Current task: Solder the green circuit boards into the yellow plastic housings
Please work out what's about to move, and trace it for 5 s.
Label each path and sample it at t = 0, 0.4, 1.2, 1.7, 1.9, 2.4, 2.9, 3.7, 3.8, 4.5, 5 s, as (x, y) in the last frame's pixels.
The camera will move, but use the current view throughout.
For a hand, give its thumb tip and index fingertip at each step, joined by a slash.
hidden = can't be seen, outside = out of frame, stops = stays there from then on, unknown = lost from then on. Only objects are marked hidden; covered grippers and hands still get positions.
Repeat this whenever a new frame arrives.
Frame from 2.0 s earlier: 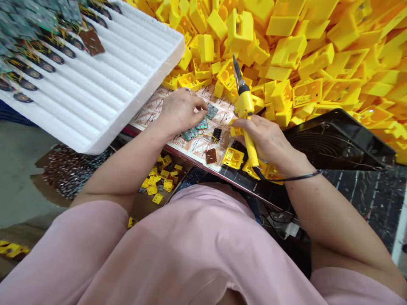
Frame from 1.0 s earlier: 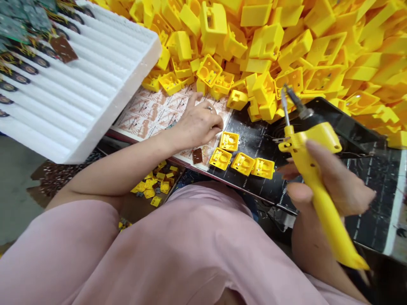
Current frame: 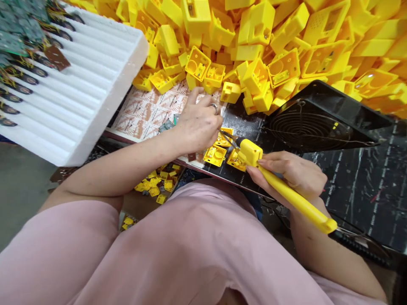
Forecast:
yellow soldering iron: (267, 174) (290, 177) (286, 179) (284, 181) (281, 177) (300, 176) (272, 167) (244, 159) (242, 144) (285, 188) (315, 201)
yellow plastic housing: (225, 137) (225, 137) (225, 137) (225, 137) (225, 137) (225, 137) (225, 137) (225, 137) (216, 114) (220, 110) (220, 110)
yellow plastic housing: (215, 155) (215, 155) (215, 155) (215, 155) (215, 155) (215, 155) (215, 155) (224, 147) (222, 131) stops
yellow plastic housing: (237, 160) (237, 160) (237, 160) (237, 160) (237, 160) (237, 160) (237, 160) (224, 168) (223, 153) (226, 160) (226, 160)
left hand: (215, 126)/(212, 129) (215, 126)/(211, 131) (214, 126)/(218, 129) (214, 135)/(213, 141) (215, 135)/(212, 139) (214, 134)/(210, 136) (215, 129)/(212, 128) (180, 130)/(188, 124) (183, 124)/(185, 124) (210, 150)/(212, 150) (212, 149)/(210, 153)
right hand: (246, 167)/(256, 171) (264, 166)/(273, 167) unknown

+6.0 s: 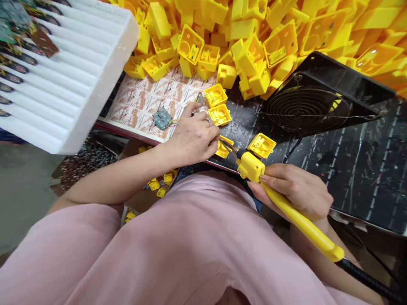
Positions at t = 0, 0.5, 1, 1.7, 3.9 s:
yellow soldering iron: (270, 188) (274, 190) (297, 188) (297, 195) (287, 155)
yellow plastic housing: (223, 147) (223, 147) (223, 147) (223, 147) (231, 127)
left hand: (215, 136)/(210, 140) (215, 137)/(211, 141) (214, 138)/(211, 139) (208, 141)/(208, 146) (221, 146)/(222, 144)
right hand: (249, 179)/(261, 186) (253, 179)/(262, 185) (268, 177)/(291, 164) (268, 184)/(297, 169) (262, 160)/(264, 160)

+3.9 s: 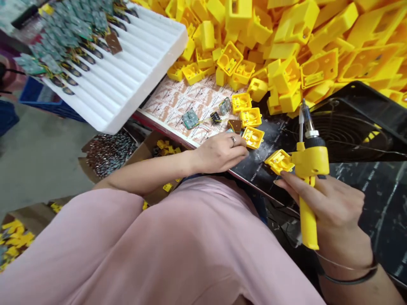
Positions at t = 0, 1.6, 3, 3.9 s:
yellow soldering iron: (308, 176) (328, 207) (296, 213) hidden
yellow plastic housing: (279, 162) (235, 153) stops
left hand: (240, 154)/(240, 152) (220, 143)/(221, 147) (232, 141)/(225, 144) (228, 138)/(227, 144)
right hand: (280, 176)/(282, 176) (303, 212)/(364, 177) (277, 193)/(287, 195) unknown

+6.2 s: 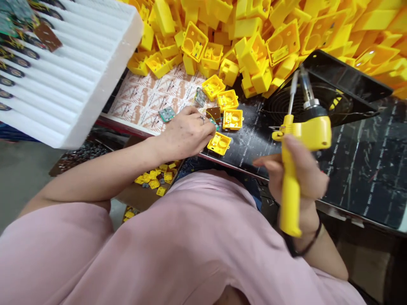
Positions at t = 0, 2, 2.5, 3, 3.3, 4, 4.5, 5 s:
yellow soldering iron: hidden (276, 193) (295, 188) (284, 157) (248, 132) (271, 131) (276, 132) (240, 142)
yellow plastic housing: (219, 143) (219, 143) (219, 143) (219, 143) (221, 142) (247, 137) (249, 133) (248, 129)
yellow plastic housing: (194, 42) (194, 42) (194, 42) (194, 42) (194, 42) (193, 44) (198, 125) (213, 141)
left hand: (210, 130)/(206, 134) (214, 137)/(209, 138) (214, 137)/(209, 139) (195, 107)/(196, 111) (169, 117)/(173, 115) (195, 71)/(192, 54) (190, 128)/(216, 114) (187, 130)/(192, 125)

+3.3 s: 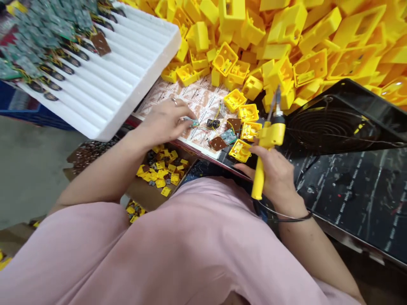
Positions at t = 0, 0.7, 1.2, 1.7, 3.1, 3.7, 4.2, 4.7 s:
yellow soldering iron: (266, 146) (290, 147) (296, 150) (259, 154) hidden (272, 196) (282, 198) (297, 200)
yellow plastic housing: (240, 152) (264, 151) (268, 147) (269, 143) stops
yellow plastic housing: (225, 59) (224, 61) (221, 133) (232, 149) stops
left hand: (192, 123)/(194, 121) (224, 85)/(222, 69) (214, 135)/(240, 125) (206, 136)/(211, 132) (220, 142)/(218, 143) stops
right hand: (241, 161)/(249, 150) (261, 156)/(268, 145) (262, 157)/(272, 144) (229, 171)/(235, 157) unknown

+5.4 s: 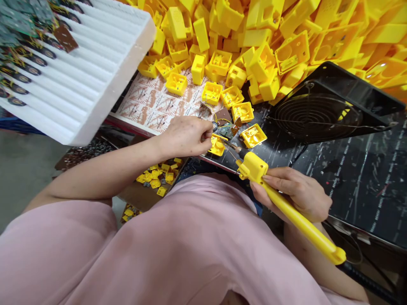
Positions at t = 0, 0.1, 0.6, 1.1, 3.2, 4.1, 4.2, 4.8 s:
yellow soldering iron: (270, 190) (273, 187) (278, 188) (299, 187) (318, 191) (309, 195) (310, 195) (323, 187)
yellow plastic housing: (176, 83) (176, 83) (176, 83) (176, 83) (176, 83) (176, 83) (176, 83) (215, 108)
left hand: (205, 139)/(204, 139) (208, 138)/(206, 138) (208, 143)/(207, 142) (202, 142)/(204, 144) (205, 138)/(211, 117) (132, 176)/(134, 163) (141, 163)/(139, 159) (214, 113)/(219, 98)
right hand: (252, 178)/(260, 180) (253, 176)/(266, 168) (255, 176)/(270, 161) (285, 187)/(300, 153) (289, 179)/(321, 168) (288, 179)/(319, 174) (287, 177)/(319, 172) (293, 174)/(335, 169)

